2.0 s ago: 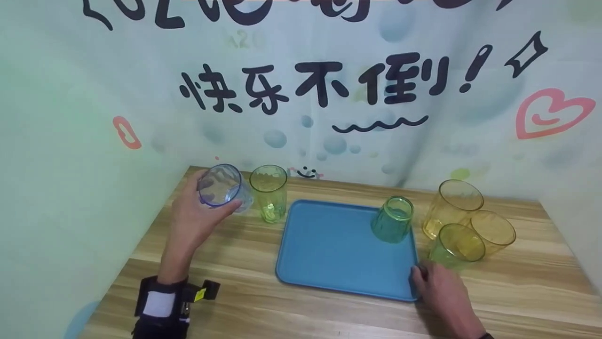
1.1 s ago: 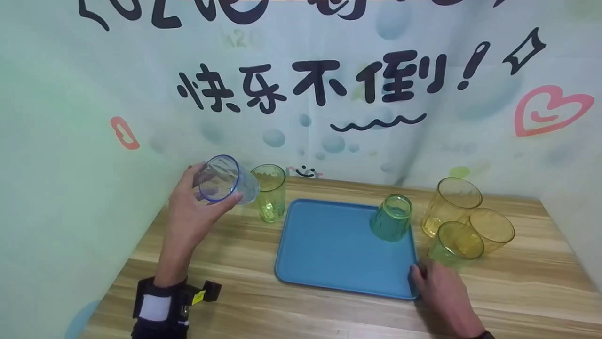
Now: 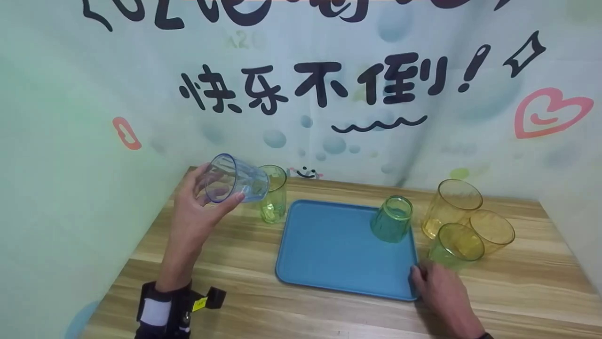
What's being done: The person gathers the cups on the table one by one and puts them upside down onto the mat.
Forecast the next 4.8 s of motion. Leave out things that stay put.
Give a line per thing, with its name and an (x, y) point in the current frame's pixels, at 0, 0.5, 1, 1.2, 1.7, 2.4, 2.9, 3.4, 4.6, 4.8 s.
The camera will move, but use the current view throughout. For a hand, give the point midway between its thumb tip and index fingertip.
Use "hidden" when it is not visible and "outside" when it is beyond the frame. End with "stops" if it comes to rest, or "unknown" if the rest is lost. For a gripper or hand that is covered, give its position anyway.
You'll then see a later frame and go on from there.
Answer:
clear blue cup: (237, 180) (243, 182) (259, 187) (266, 190) (275, 196) (281, 195) (290, 200) (300, 203) (318, 215) (321, 217)
left hand: (225, 173) (230, 175) (243, 179) (249, 182) (255, 190) (260, 191) (269, 195) (278, 199) (301, 209) (306, 210)
right hand: (416, 268) (416, 267) (416, 268) (416, 268) (416, 268) (414, 268) (413, 264) (393, 251) (371, 229) (371, 227)

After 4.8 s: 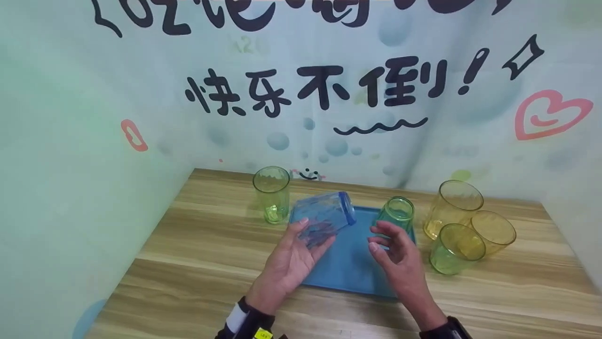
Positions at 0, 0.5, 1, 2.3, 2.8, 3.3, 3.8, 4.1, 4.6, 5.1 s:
clear blue cup: (324, 217) (336, 224) (349, 232) (352, 235) (356, 233) (360, 234) (362, 233) (362, 232) (363, 228) (366, 221)
left hand: (308, 210) (320, 217) (331, 225) (335, 231) (321, 223) (291, 231) (282, 245) stops
right hand: (372, 227) (367, 224) (363, 224) (362, 226) (369, 225) (371, 227) (373, 225) (373, 223) (372, 219) (374, 213)

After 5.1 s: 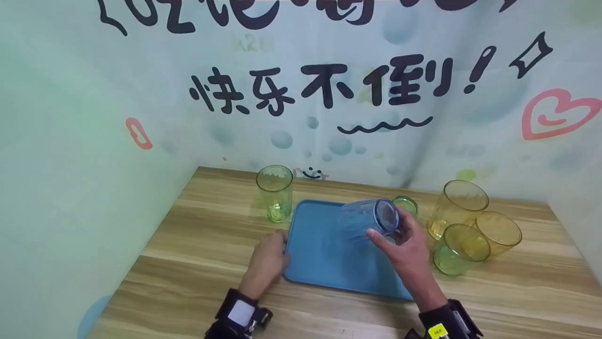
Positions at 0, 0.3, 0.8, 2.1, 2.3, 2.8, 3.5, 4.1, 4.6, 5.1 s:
clear blue cup: (370, 220) (371, 218) (371, 212) (365, 205) (362, 205) (358, 208) (355, 211) stops
right hand: (377, 212) (377, 208) (378, 202) (369, 193) (366, 193) (361, 197) stops

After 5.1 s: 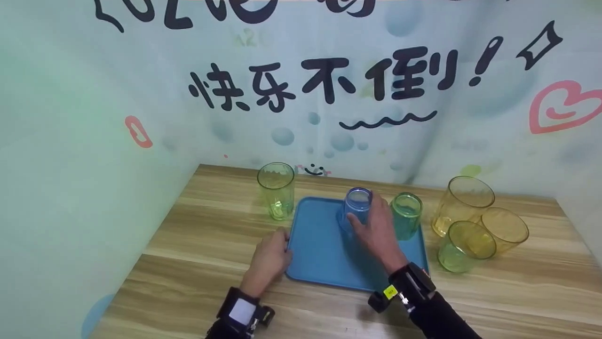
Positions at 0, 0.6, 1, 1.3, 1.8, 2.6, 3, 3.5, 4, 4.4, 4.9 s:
left hand: (286, 240) (287, 240) (287, 239) (286, 239) (286, 240) (287, 239) (287, 239) (286, 239) (288, 239) (287, 239) (269, 198)
right hand: (360, 196) (360, 197) (360, 197) (365, 196) (367, 191) (389, 214) (399, 238) (416, 262) (424, 267) stops

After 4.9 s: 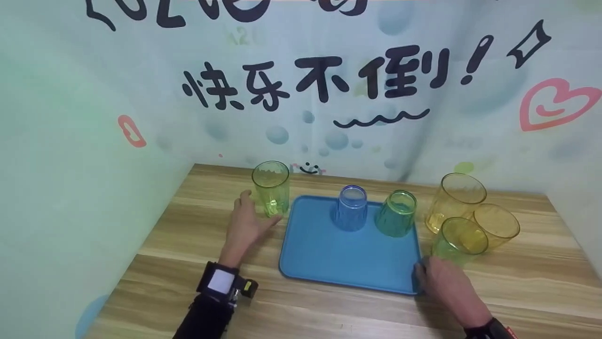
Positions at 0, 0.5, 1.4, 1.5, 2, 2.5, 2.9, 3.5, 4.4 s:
tall light green cup: (272, 189) (272, 189) (272, 187) (272, 188) (269, 187) (268, 178) (271, 176) (273, 176) (278, 179)
left hand: (264, 197) (269, 187) (273, 191) (273, 191) (271, 191) (273, 180) (278, 178) (285, 177) (291, 179)

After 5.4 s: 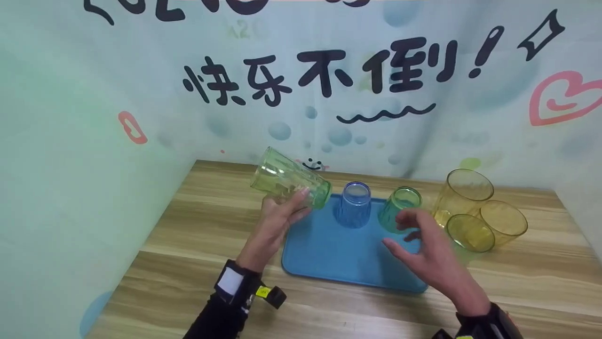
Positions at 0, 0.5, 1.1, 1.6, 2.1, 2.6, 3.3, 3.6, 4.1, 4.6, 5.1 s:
tall light green cup: (292, 182) (311, 191) (333, 206) (337, 208) (338, 210) (345, 207) (351, 198) (351, 194) (345, 185) (338, 185) (331, 184)
left hand: (301, 178) (321, 191) (337, 198) (341, 203) (344, 226) (300, 229) (279, 245) stops
right hand: (389, 223) (365, 214) (357, 216) (360, 218) (362, 219) (371, 219) (376, 210) (377, 205) (370, 191) (361, 182) (351, 177)

